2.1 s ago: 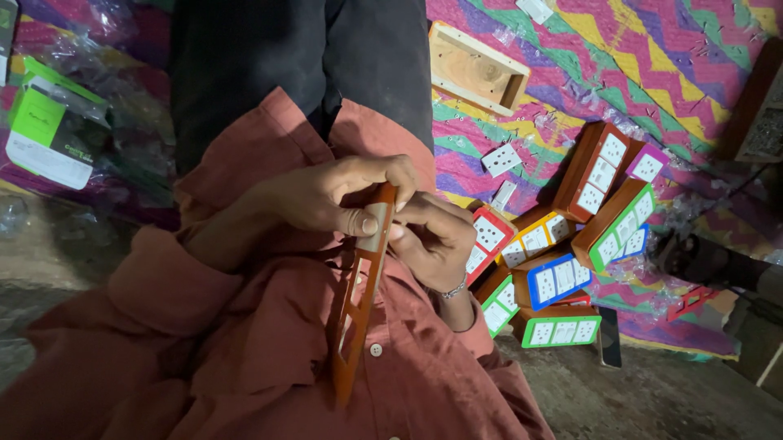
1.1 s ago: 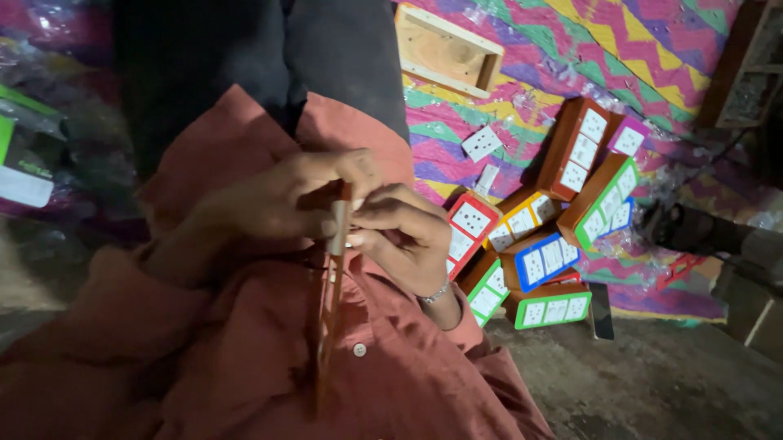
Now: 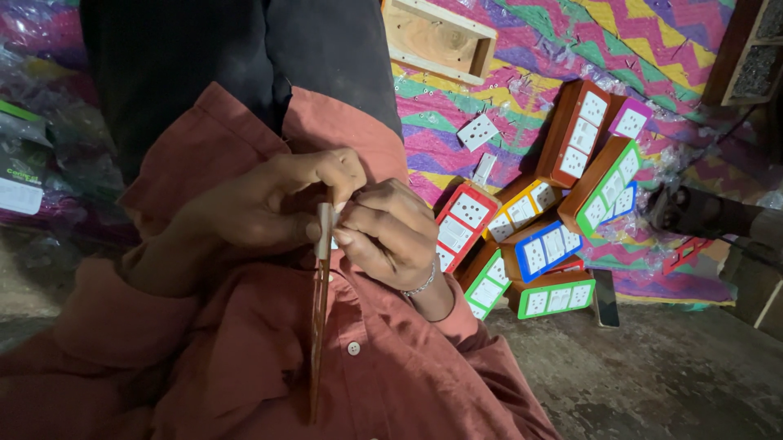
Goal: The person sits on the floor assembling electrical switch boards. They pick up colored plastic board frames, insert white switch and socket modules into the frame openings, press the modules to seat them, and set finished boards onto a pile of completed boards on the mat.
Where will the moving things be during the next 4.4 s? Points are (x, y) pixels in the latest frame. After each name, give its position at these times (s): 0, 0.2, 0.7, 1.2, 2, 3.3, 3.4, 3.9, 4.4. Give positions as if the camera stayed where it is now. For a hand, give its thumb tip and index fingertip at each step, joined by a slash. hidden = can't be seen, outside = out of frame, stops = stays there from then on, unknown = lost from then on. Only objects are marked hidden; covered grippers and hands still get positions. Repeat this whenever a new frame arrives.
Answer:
left hand: (330, 240)/(336, 224) (325, 241)/(337, 220) (332, 239)/(342, 217) (331, 234)/(342, 216) (325, 232)/(339, 215) (345, 235)/(359, 210) (340, 236)/(359, 211) (346, 237)/(357, 213) (350, 239)/(362, 212)
right hand: (335, 231)/(345, 217) (335, 236)/(345, 222) (341, 240)/(349, 228) (374, 215)/(375, 214) (424, 113)/(431, 110) (363, 233)/(370, 225) (362, 230)/(370, 223) (358, 227)/(366, 219) (357, 227)/(364, 218)

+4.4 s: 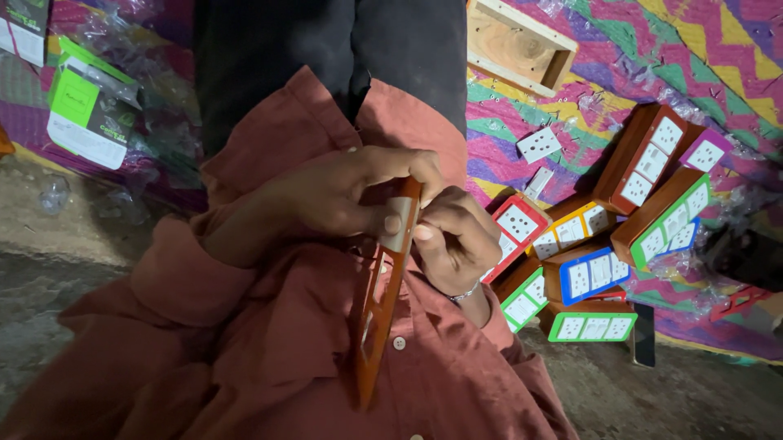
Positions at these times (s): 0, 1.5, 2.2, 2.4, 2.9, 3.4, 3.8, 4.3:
orange switch board frame with white socket: (387, 290) (386, 294) (385, 295) (385, 294) (386, 285) (384, 285) (383, 287) (433, 170)
left hand: (416, 237)/(427, 212) (413, 235)/(420, 216) (417, 245)/(420, 220) (418, 245)/(419, 221) (409, 223)/(429, 200) (407, 229)/(422, 206) (410, 229)/(420, 206) (383, 139)/(388, 118)
right hand: (416, 225)/(422, 218) (415, 240)/(425, 227) (411, 239)/(420, 223) (413, 230)/(421, 221) (416, 218)/(423, 214) (409, 220)/(425, 207) (408, 228)/(423, 221) (498, 149)/(468, 141)

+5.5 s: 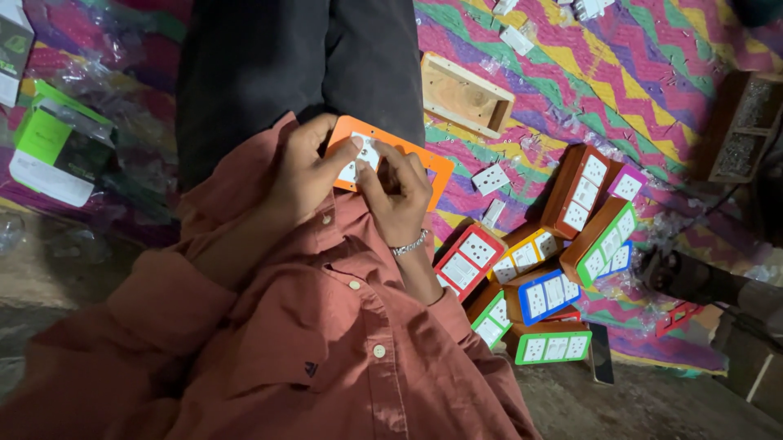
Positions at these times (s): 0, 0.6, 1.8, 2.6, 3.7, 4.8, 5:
left hand: (357, 142)/(358, 141) (352, 144)/(357, 135) (337, 145)/(336, 134) (351, 146)/(351, 132) (357, 139)/(360, 129) (346, 149)/(352, 127) (324, 131)/(334, 117)
right hand: (362, 166)/(377, 142) (365, 166)/(379, 145) (533, 164)/(527, 163) (521, 151)/(514, 157) (376, 145)/(375, 147) (458, 169)/(453, 162) (440, 163)/(442, 166)

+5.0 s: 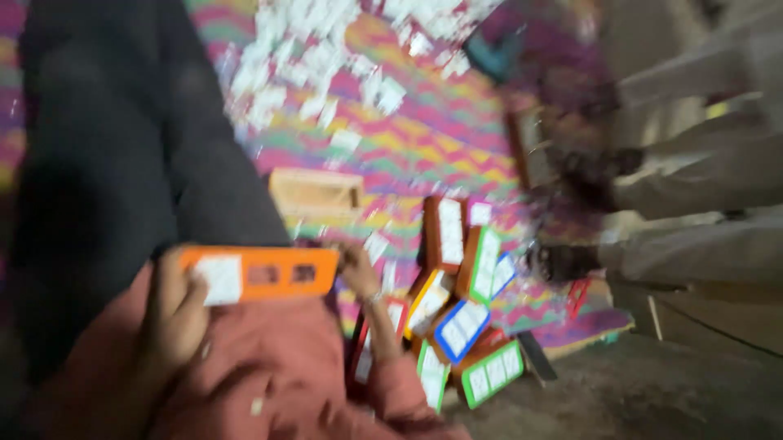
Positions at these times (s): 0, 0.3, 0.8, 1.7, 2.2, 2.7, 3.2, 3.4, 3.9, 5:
orange switch board frame with white socket: (257, 274) (242, 281) (257, 348) (252, 373) (254, 376) (247, 384) (229, 356) (231, 360) (240, 373) (252, 388)
left hand: (196, 267)/(203, 252) (183, 257)/(198, 249) (222, 294)/(236, 270) (229, 320)/(249, 279) (231, 319)/(252, 283) (225, 322)/(240, 279) (215, 315)/(234, 277) (217, 316)/(236, 280) (222, 321)/(236, 288) (231, 332)/(245, 299)
right hand: (325, 252)/(327, 254) (319, 244)/(317, 253) (302, 273)/(302, 267) (251, 319)/(249, 311) (252, 322)/(252, 312) (242, 328)/(242, 318) (237, 328)/(236, 319) (236, 325)/(235, 317) (240, 324)/(238, 315) (258, 311)/(250, 322)

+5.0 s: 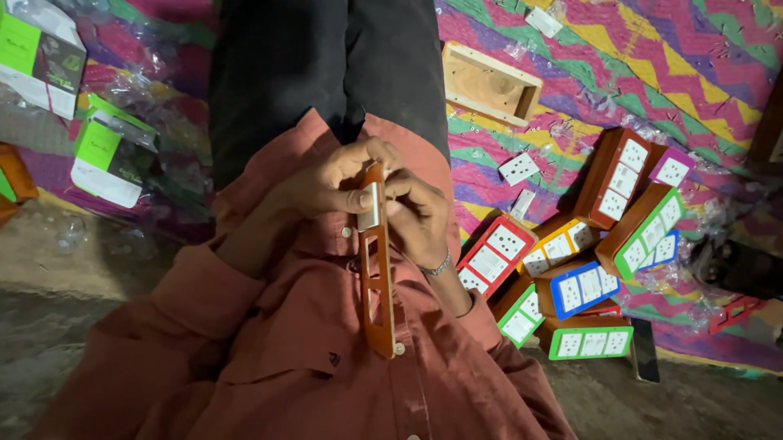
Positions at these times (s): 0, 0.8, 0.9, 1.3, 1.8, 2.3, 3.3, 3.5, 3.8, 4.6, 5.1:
orange switch board frame with white socket: (376, 259) (377, 263) (376, 263) (371, 264) (367, 262) (369, 265) (348, 233) (338, 151) (377, 73) (409, 79) (419, 86)
left hand: (373, 203)/(391, 175) (374, 207)/(386, 180) (373, 208)/(387, 180) (367, 205)/(377, 181) (362, 206)/(367, 181) (363, 208)/(371, 181) (297, 150)/(303, 111) (296, 133)/(300, 94) (341, 124)/(350, 88) (391, 140)/(392, 95) (394, 147)/(398, 105)
right hand: (400, 191)/(388, 199) (392, 196)/(383, 201) (394, 198)/(382, 200) (387, 205)/(374, 201) (378, 200)/(368, 201) (381, 200)/(367, 201) (524, 149)/(529, 142) (523, 150)/(529, 143) (527, 152)/(530, 147) (475, 156)/(476, 147) (418, 152)/(419, 146)

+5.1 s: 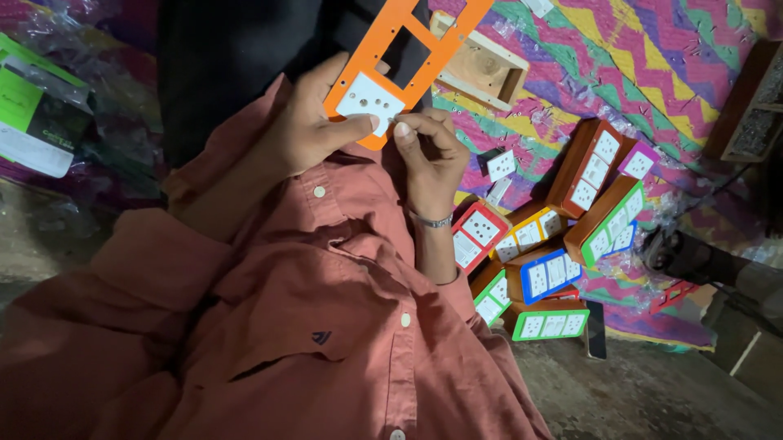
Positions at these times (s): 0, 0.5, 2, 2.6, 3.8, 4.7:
orange switch board frame with white socket: (404, 57) (404, 63) (362, 57) (373, 46) (385, 60) (388, 61)
left hand: (374, 123)/(380, 76) (370, 129)/(380, 84) (347, 100)/(368, 44) (353, 99)/(370, 40) (363, 107)/(379, 44) (365, 113)/(378, 44)
right hand: (398, 130)/(400, 124) (392, 130)/(419, 98) (458, 138)/(460, 130) (475, 126)/(467, 130) (378, 120)/(388, 119) (383, 125)/(388, 122)

